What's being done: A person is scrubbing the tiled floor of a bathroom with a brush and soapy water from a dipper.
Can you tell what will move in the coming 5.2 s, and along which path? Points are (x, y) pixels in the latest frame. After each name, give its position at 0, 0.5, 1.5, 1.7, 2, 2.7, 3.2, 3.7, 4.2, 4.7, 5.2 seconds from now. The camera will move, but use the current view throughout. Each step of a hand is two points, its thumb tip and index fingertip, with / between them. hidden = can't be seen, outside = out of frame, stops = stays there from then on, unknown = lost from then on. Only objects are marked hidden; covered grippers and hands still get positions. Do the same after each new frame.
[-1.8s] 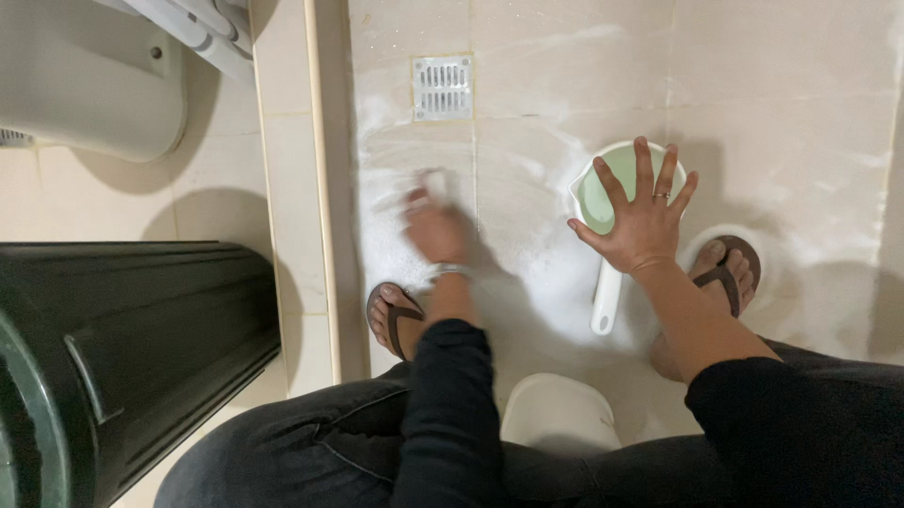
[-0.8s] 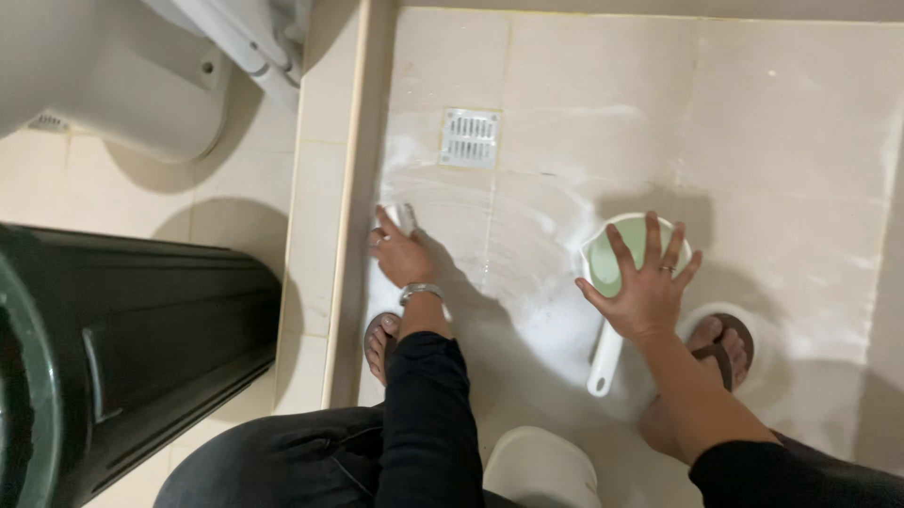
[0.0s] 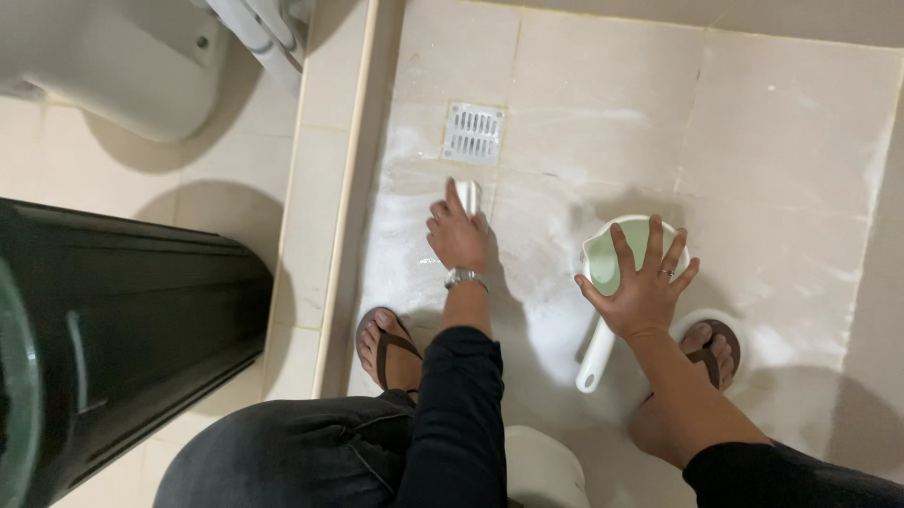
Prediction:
white scrub brush: (468, 200) (542, 279) (528, 234) (535, 226) (543, 204) (583, 182) (592, 181) (696, 215) (537, 184) (540, 182) (635, 178)
white and green water dipper: (633, 265) (606, 306) (605, 328) (605, 328) (605, 328) (600, 327) (581, 322) (483, 269) (473, 275) (452, 281) (450, 278)
left hand: (472, 217)/(448, 183) (533, 293)/(538, 258) (543, 240)/(514, 226) (560, 232)/(536, 216) (556, 233)/(529, 211) (587, 291)/(588, 272) (554, 286)/(561, 269) (436, 246)/(431, 219) (514, 302)/(518, 241) (495, 287)/(465, 232) (494, 284)/(470, 231)
right hand: (583, 278)/(614, 225) (561, 335)/(570, 278) (543, 242)/(545, 224) (542, 226)/(547, 216) (542, 206)/(557, 192) (578, 197)/(602, 165) (590, 197)/(614, 173) (678, 230)/(726, 193) (539, 216)/(518, 176) (534, 214)/(517, 162) (641, 204)/(639, 151)

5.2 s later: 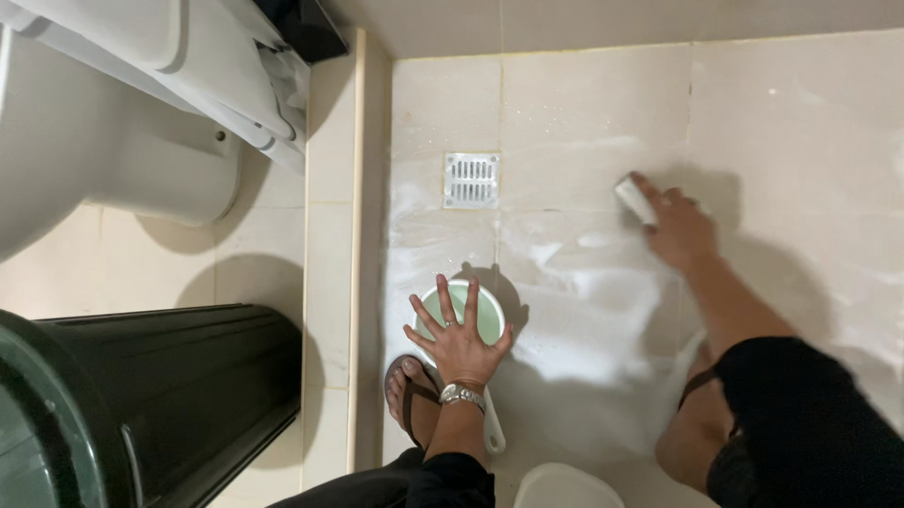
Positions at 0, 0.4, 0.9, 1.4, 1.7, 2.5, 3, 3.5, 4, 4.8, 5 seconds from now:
white scrub brush: (637, 202) (469, 223) (845, 182) (518, 260) (601, 238) (623, 142) (554, 184) (686, 102) (545, 244) (546, 170) (682, 95)
right hand: (647, 228)/(637, 175) (486, 238)/(449, 224) (816, 207)/outside (542, 284)/(499, 260) (621, 241)/(571, 234) (619, 159)/(632, 151) (546, 196)/(554, 197) (675, 149)/(672, 111) (550, 254)/(558, 232) (543, 187)/(571, 190) (686, 140)/(668, 105)

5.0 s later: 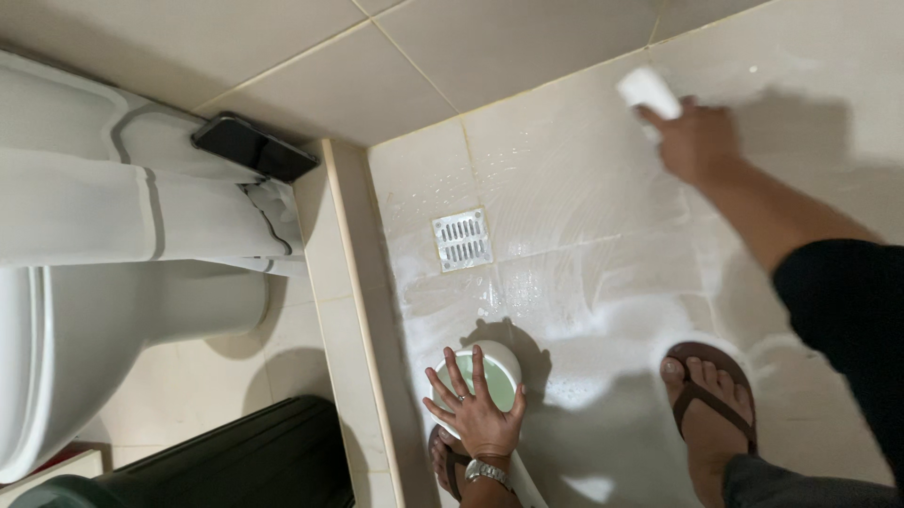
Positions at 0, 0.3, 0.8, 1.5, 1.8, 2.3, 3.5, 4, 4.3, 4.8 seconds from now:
white scrub brush: (650, 96) (551, 234) (630, 116) (588, 227) (698, 107) (559, 236) (532, 254) (594, 127) (564, 253) (660, 129)
white and green water dipper: (477, 385) (476, 385) (477, 386) (477, 388) (479, 387) (478, 388) (485, 380) (503, 370) stops
left hand: (524, 384)/(474, 347) (523, 383)/(474, 347) (524, 383)/(475, 347) (522, 383)/(473, 347) (525, 383)/(476, 347) (523, 383)/(473, 347) (538, 391)/(501, 340) (559, 387)/(536, 337) (556, 380)/(533, 329) (561, 384)/(530, 327)
right hand: (668, 139)/(639, 108) (555, 254)/(553, 214) (661, 155)/(617, 132) (593, 247)/(619, 233) (706, 158)/(686, 124) (561, 253)/(582, 241) (528, 268)/(520, 230) (614, 164)/(585, 138) (599, 268)/(566, 250) (678, 173)/(652, 143)

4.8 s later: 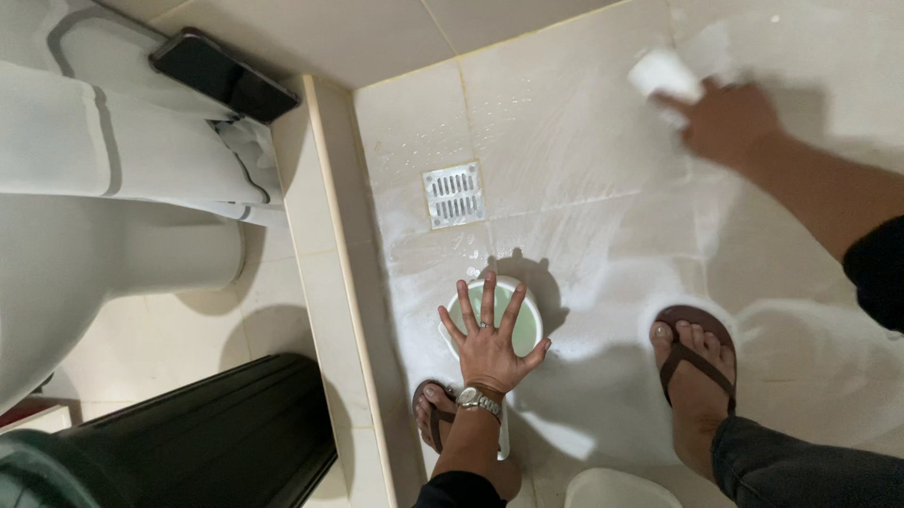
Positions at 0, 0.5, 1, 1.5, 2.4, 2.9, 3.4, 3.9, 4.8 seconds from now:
white scrub brush: (667, 80) (566, 279) (655, 120) (594, 171) (695, 56) (552, 269) (681, 92) (610, 181) (587, 133)
right hand: (681, 129)/(657, 96) (603, 288)/(572, 293) (667, 175)/(660, 147) (616, 187)/(607, 167) (708, 102)/(686, 69) (560, 287)/(559, 261) (697, 139)/(673, 109) (646, 213)/(644, 204) (593, 130)/(608, 131)

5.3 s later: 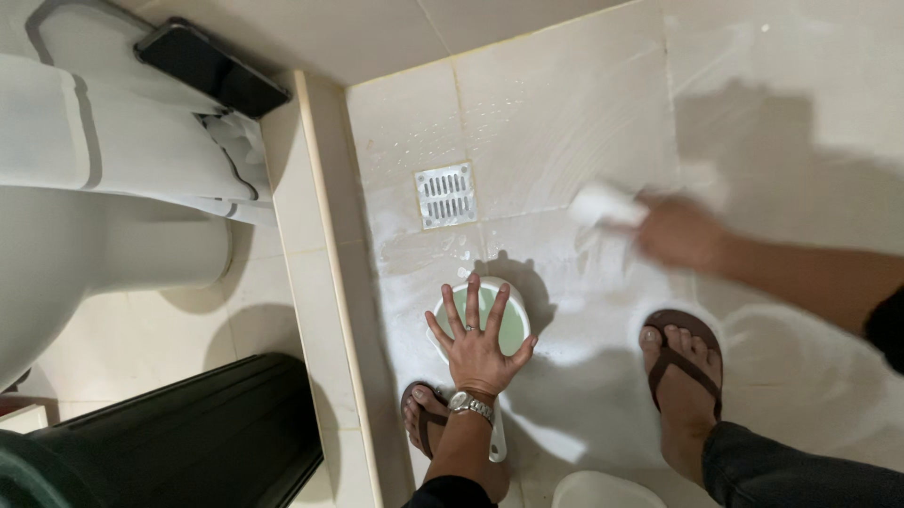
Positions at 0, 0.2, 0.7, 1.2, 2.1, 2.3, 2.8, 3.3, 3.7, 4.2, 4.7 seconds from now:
white scrub brush: (609, 207) (590, 272) (660, 151) (613, 196) (625, 156) (734, 71) (577, 218) (666, 105) (599, 274) (737, 81) (583, 307)
right hand: (643, 238)/(600, 226) (592, 283)/(560, 256) (681, 197)/(649, 164) (664, 185)/(631, 151) (655, 183)/(643, 145) (732, 128)/(723, 79) (612, 237)/(561, 235) (683, 157)/(658, 116) (636, 282)/(629, 272) (743, 133)/(728, 91) (633, 306)/(575, 318)

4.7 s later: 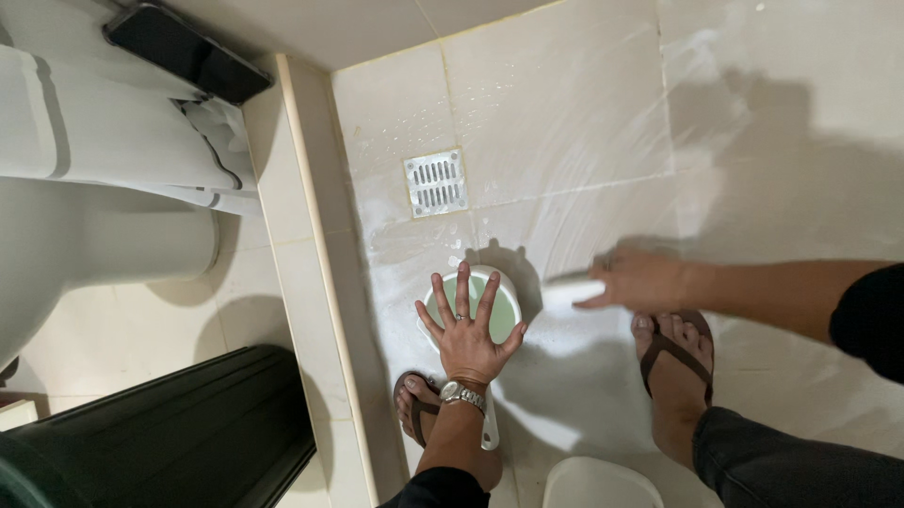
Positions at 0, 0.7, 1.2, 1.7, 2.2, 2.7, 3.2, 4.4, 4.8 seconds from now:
white scrub brush: (573, 294) (592, 219) (697, 66) (578, 201) (682, 70) (562, 259) (727, 64) (676, 104) (602, 205)
right hand: (625, 291)/(565, 305) (626, 245)/(582, 228) (718, 123)/(687, 76) (612, 230)/(571, 209) (688, 130)/(673, 84) (609, 261)/(563, 275) (718, 127)/(715, 77) (682, 170)/(665, 120) (639, 220)/(598, 213)

